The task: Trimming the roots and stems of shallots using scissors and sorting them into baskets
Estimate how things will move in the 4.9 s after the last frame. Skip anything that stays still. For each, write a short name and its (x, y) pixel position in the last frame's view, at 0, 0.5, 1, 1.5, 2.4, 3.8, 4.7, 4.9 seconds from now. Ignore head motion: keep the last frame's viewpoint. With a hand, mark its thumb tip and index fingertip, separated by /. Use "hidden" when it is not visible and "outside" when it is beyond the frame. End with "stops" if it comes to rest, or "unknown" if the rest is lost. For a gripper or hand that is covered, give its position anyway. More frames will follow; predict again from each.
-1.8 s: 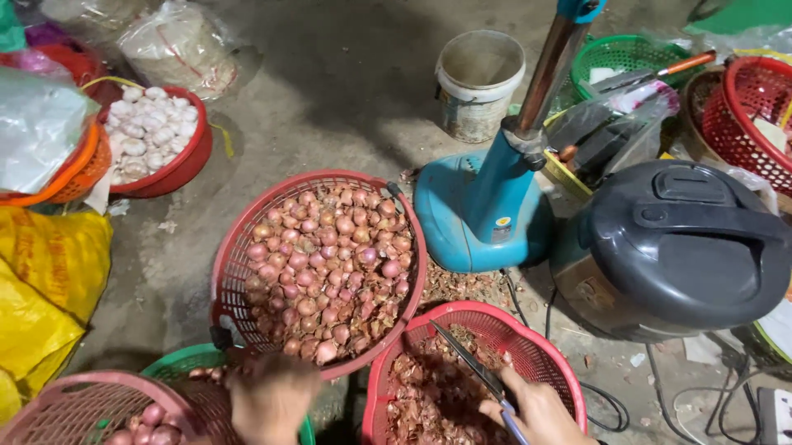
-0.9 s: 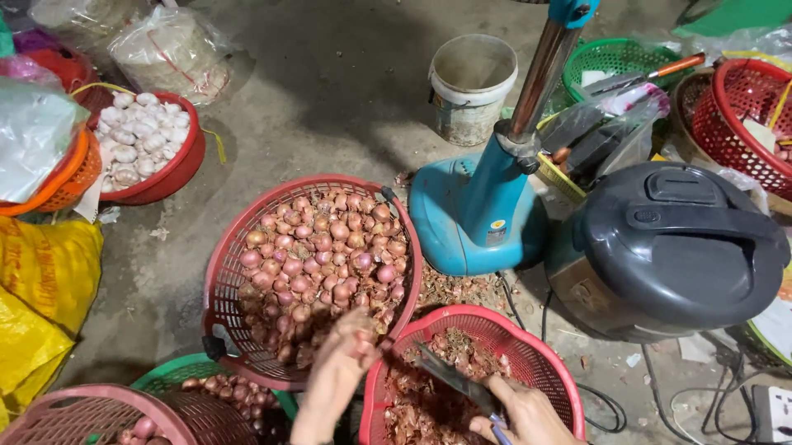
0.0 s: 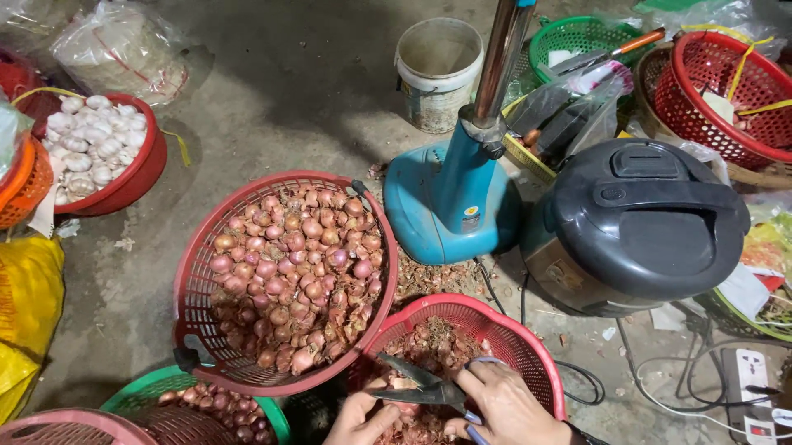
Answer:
purple-handled scissors: (448, 393) (459, 385) (454, 385) (458, 384) (452, 385) (459, 396) (478, 419) (497, 393)
large pink shallot: (396, 393) (397, 383) (401, 380) (395, 378) (395, 369) (394, 369) (417, 427) outside
left hand: (397, 404)/(400, 384) (392, 398)/(402, 368) (400, 392)/(398, 357) (403, 395)/(391, 356) (395, 384)/(385, 354) (399, 387)/(380, 357) (417, 442)/(418, 405) (267, 425)/(284, 423)
right hand: (441, 429)/(462, 392) (453, 416)/(477, 394) (446, 416)/(470, 385) (454, 414)/(476, 388) (446, 421)/(465, 376) (456, 427)/(467, 406) outside/(506, 427) (493, 432)/(519, 394)

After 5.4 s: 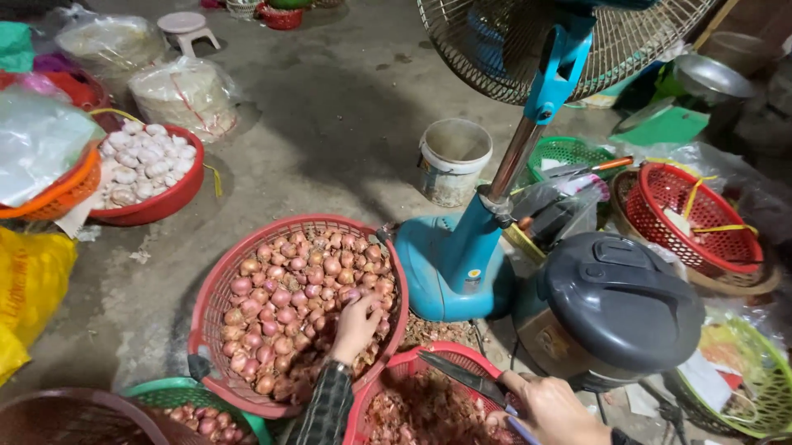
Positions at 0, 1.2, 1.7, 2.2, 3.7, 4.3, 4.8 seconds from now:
purple-handled scissors: (488, 389) (451, 420) (467, 413) (445, 414) (442, 422) stops
purplish shallot: (371, 303) (400, 405) hidden hidden hidden hidden hidden
reddish-brown shallot: hidden hidden (334, 318) (396, 386) (386, 397) (400, 405) (394, 403)
left hand: (378, 313)/(383, 300) (410, 412)/(409, 403) (338, 328)/(339, 313) (402, 391)/(404, 374) (382, 401)/(386, 386) (393, 418)/(399, 398) (396, 416)/(393, 392)
right hand: (490, 416)/(502, 385) (448, 444)/(472, 431) (459, 435)/(475, 419) outside/(457, 408) outside/(455, 413) outside/(454, 404) outside/(459, 416)

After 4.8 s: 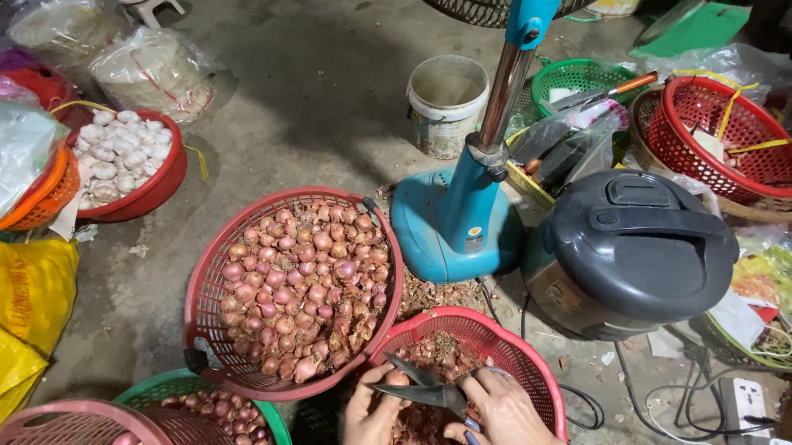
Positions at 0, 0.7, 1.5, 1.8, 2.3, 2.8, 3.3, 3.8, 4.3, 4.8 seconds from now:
purple-handled scissors: (447, 396) (449, 398) (471, 388) (473, 389) (477, 393) (478, 391) (478, 388) (459, 391) (454, 394) (466, 396)
reddish-brown shallot: (396, 381) (401, 391) (347, 404) hidden hidden hidden hidden hidden hidden hidden
shallot with dry roots: hidden hidden hidden hidden hidden hidden (318, 304) (396, 367) (405, 378) (402, 383)
left hand: (399, 394)/(394, 369) (393, 392)/(408, 388) (343, 377)/(359, 397) (356, 374)/(364, 357) (330, 382)/(346, 376) (305, 319)/(308, 309) (324, 321)/(324, 295) (398, 384)/(390, 352) (413, 403)/(398, 375) (411, 404)/(398, 372)
right hand: (443, 431)/(464, 389) (445, 432)/(469, 403) (462, 413)/(487, 402) (464, 414)/(487, 400) (468, 415)/(490, 405) (471, 416)/(491, 403) (470, 414)/(492, 402) (457, 424)/(476, 395) (448, 426)/(466, 388) (457, 421)/(485, 409)

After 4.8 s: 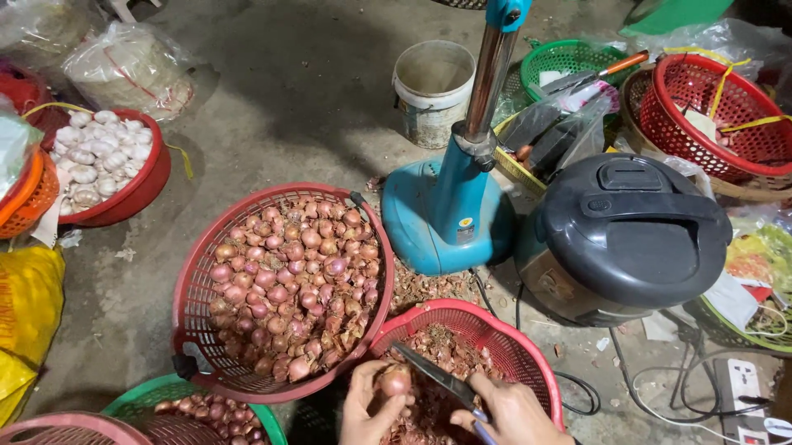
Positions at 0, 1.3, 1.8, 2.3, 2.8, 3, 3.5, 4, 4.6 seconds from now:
purple-handled scissors: (459, 391) (472, 380) (465, 384) (448, 390) (466, 378) (465, 375) (441, 384) stops
small pink shallot: hidden hidden (348, 324) (398, 384) hidden hidden hidden hidden hidden
round pink shallot: hidden hidden hidden hidden hidden (282, 285) (375, 369) (384, 382) (388, 370)
left hand: (405, 401)/(390, 369) (292, 293)/(289, 292) (349, 335)/(355, 312) (398, 389)/(402, 394) (273, 297)/(272, 283) (287, 298)/(285, 286) (385, 379)/(378, 346) (420, 396)/(407, 373) (371, 369)/(388, 371)
right hand: (450, 417)/(478, 404) (461, 403)/(479, 386) (454, 410)/(475, 389) (441, 421)/(468, 399) (455, 401)/(472, 381) (459, 402)/(473, 376) (435, 420)/(455, 379) (436, 419)/(460, 396) (439, 420)/(460, 383)

